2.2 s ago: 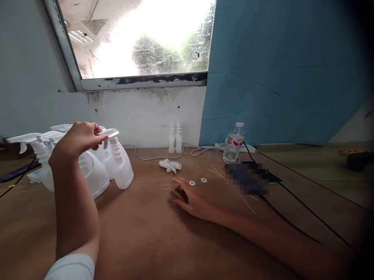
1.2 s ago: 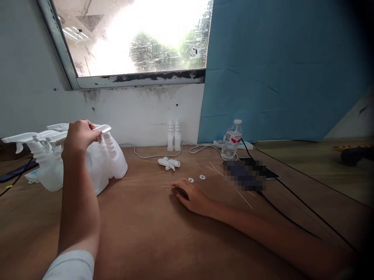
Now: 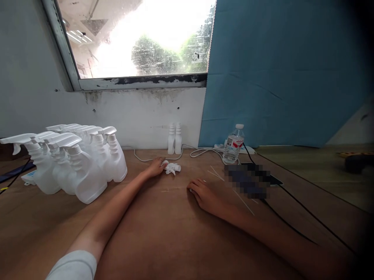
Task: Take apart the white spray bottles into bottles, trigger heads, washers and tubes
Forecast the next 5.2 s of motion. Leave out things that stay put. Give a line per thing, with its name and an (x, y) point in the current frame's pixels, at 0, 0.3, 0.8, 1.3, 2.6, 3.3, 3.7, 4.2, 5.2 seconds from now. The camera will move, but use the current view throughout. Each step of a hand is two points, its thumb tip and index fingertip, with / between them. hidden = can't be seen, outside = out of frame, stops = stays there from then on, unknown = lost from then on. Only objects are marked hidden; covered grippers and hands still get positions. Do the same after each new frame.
white trigger head: (166, 164) (162, 170) (182, 202) (184, 208) (186, 207) (187, 209) (187, 208) (187, 208) (184, 209)
thin clear dip tube: (222, 179) (222, 179) (222, 179) (222, 179) (222, 179) (222, 186) (213, 159) (222, 175) (206, 184)
left hand: (169, 163)/(169, 162) (163, 169)/(161, 163) (182, 205)/(185, 195) (185, 213)/(183, 201) (185, 211)/(179, 199) (183, 212)/(185, 206) (185, 213)/(187, 206) (187, 214)/(189, 205) (186, 214)/(187, 208)
right hand: (194, 190)/(188, 192) (195, 191)/(193, 191) (192, 190)/(189, 191) (190, 205)/(182, 204) (190, 212)/(180, 207) (234, 198)/(238, 202) (203, 182)/(198, 180) (194, 192)/(191, 193) (184, 199)/(187, 205)

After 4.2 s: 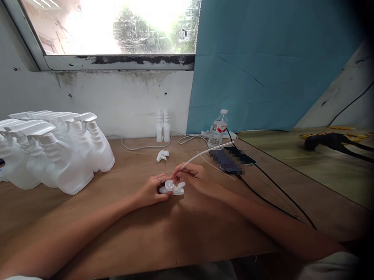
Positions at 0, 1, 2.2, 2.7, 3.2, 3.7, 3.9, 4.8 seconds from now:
white trigger head: (172, 188) (170, 189) (187, 193) (189, 191) (219, 162) (323, 64) (320, 67) (169, 131)
thin clear dip tube: (202, 153) (189, 164) (180, 158) (176, 164) (189, 142) (217, 95) (216, 93) hidden
white plastic bottle body: (160, 128) (160, 128) (159, 125) (154, 125) (163, 156) (167, 159) (166, 159) (170, 169)
left hand: (172, 193)/(175, 186) (172, 193)/(173, 188) (161, 135)/(158, 132) (150, 136)/(148, 134) (156, 169)/(155, 163) (160, 174)/(157, 169) (160, 174)/(157, 170) (161, 147)/(160, 128)
right hand: (178, 172)/(175, 174) (169, 181)/(173, 185) (179, 182)/(184, 178) (188, 180)/(181, 179) unknown

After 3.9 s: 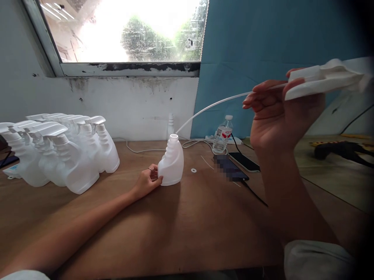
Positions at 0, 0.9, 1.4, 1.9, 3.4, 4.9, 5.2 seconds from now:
white trigger head: (324, 79) (175, 136) (178, 134) (178, 136) (173, 138) hidden hidden
white plastic bottle body: (171, 163) (177, 173) (175, 173) (174, 176) (173, 179) hidden (96, 166)
left hand: (164, 178)/(162, 173) (168, 151)/(167, 133) (175, 129)/(177, 127) (175, 131)/(178, 130) (144, 149)/(153, 128) unknown
right hand: (288, 81)/(286, 78) (173, 145)/(178, 140) (174, 147)/(172, 141) (172, 148)/(170, 146) (169, 160)/(161, 154) (194, 171)/(193, 170) (194, 170)/(194, 170)

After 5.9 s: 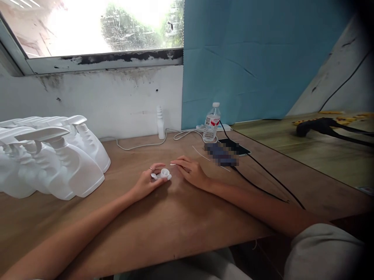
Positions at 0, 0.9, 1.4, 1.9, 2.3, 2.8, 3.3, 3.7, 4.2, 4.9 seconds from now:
white trigger head: (162, 175) (162, 183) (163, 183) (163, 182) (163, 182) (163, 182) (163, 181) (160, 181) (154, 173) (116, 120)
small white washer: (172, 164) (164, 178) hidden hidden hidden hidden hidden hidden hidden hidden
thin clear dip tube: (209, 159) (209, 159) (209, 159) (192, 157) (180, 148) (180, 146) (176, 142) (176, 153) (143, 138) (156, 112)
left hand: (167, 177)/(165, 165) (165, 186)/(166, 182) (165, 186)/(166, 177) (165, 187)/(165, 175) (165, 187)/(168, 175) (166, 187)/(168, 175) (167, 187)/(168, 174) (167, 187)/(167, 178) (157, 169)/(151, 162) (128, 124)/(124, 117)
right hand: (178, 165)/(171, 164) (175, 182)/(164, 181) (184, 163)/(178, 160) (188, 154)/(188, 153) (180, 153)/(180, 148) (177, 157)/(177, 155) (165, 173)/(168, 177) (162, 177)/(167, 181) (163, 132)/(165, 130) unknown

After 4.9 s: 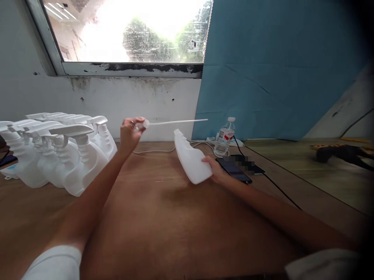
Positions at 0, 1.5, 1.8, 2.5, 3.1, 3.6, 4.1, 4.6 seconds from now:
white trigger head: (139, 124) (128, 111) (140, 116) (154, 113) (175, 128) (182, 135) (186, 137) (187, 138)
thin clear dip tube: (178, 121) (159, 135) (162, 136) (167, 136) hidden hidden hidden hidden
white plastic bottle body: hidden (209, 182) (203, 184) (189, 174) (176, 177) stops
left hand: (146, 129)/(144, 122) (133, 113)/(135, 111) (142, 118)/(148, 115) (160, 120)/(156, 91) (183, 129)/(189, 122) (189, 134)/(196, 127) (191, 133)/(201, 131) (191, 136)/(197, 134)

